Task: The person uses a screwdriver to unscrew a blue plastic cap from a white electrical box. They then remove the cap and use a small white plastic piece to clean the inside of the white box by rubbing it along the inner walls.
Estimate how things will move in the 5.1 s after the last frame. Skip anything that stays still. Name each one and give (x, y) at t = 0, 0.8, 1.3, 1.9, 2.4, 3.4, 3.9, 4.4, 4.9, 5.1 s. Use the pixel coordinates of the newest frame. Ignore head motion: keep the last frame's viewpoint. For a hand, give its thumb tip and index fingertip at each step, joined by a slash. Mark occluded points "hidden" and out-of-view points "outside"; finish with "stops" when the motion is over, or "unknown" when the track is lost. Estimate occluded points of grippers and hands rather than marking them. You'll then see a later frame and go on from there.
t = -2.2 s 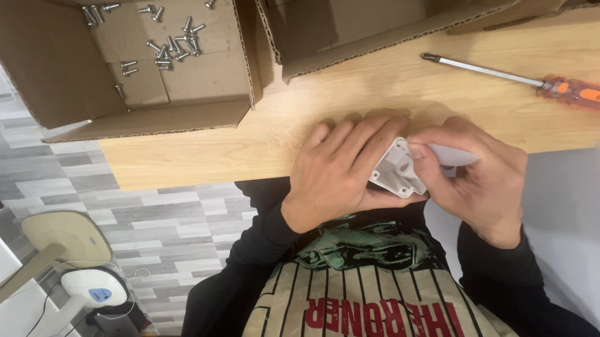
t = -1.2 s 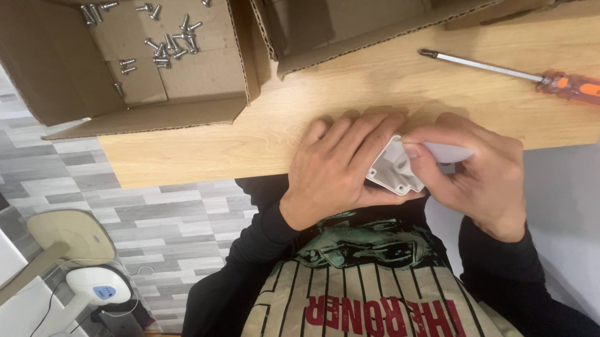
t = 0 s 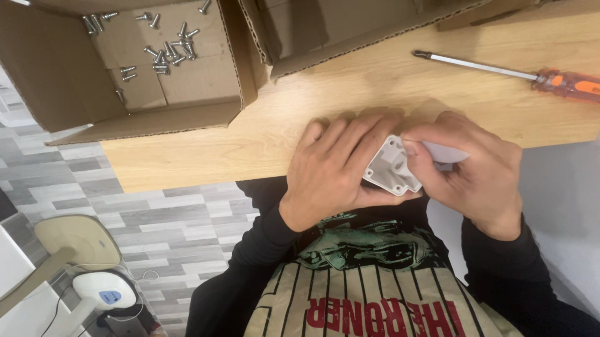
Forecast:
white plastic electrical box: (393, 167) (392, 166) (390, 166) (390, 165) (391, 165) (391, 166) (392, 166) (397, 165) (408, 161) (406, 160)
thin white plastic piece: (442, 153) (446, 157) (449, 161) (446, 163) (444, 164) (442, 165) (444, 168) (509, 158) (495, 164) (482, 173)
right hand: (409, 140)/(406, 139) (410, 140)/(411, 136) (411, 142)/(410, 141) (410, 144)/(411, 144) (410, 146)/(409, 144) (410, 146)/(403, 145) (412, 146)/(406, 145) (484, 150)/(472, 136) (463, 159)/(467, 142) (446, 164)/(454, 145)

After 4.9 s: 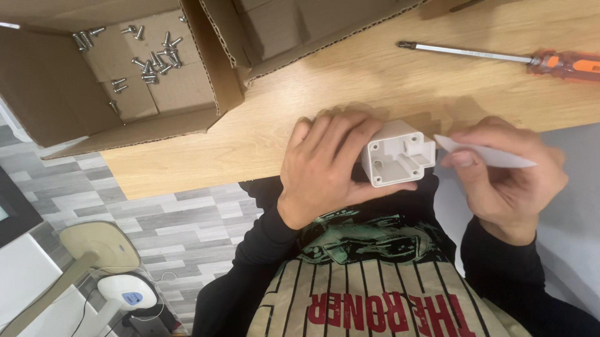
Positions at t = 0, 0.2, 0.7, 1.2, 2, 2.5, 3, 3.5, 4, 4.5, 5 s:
white plastic electrical box: (397, 155) (395, 155) (368, 155) (383, 149) (377, 154) (376, 153) (375, 153) (376, 152) (385, 143) (383, 142) (370, 133)
thin white plastic piece: (486, 154) (472, 163) (491, 163) (469, 155) (394, 122) (390, 120) (387, 121) (419, 141) (446, 129) (463, 153) (411, 148)
left hand: (416, 190)/(374, 119) (410, 189)/(382, 117) (373, 174)/(363, 128) (389, 177)/(365, 132) (387, 168)/(377, 122) (385, 165)/(378, 120) (384, 163)/(377, 118) (383, 164)/(376, 119) (381, 161)/(376, 114) (376, 163)/(377, 119) (367, 155)/(372, 116)
right hand: (453, 151)/(457, 133) (435, 156)/(442, 137) (461, 155)/(464, 142) (440, 147)/(439, 140) (399, 137)/(390, 137) (392, 132)/(387, 131) (393, 130)/(388, 132) (392, 131)/(390, 128) (407, 135)/(406, 127) (424, 156)/(422, 147) (386, 152)/(381, 148)

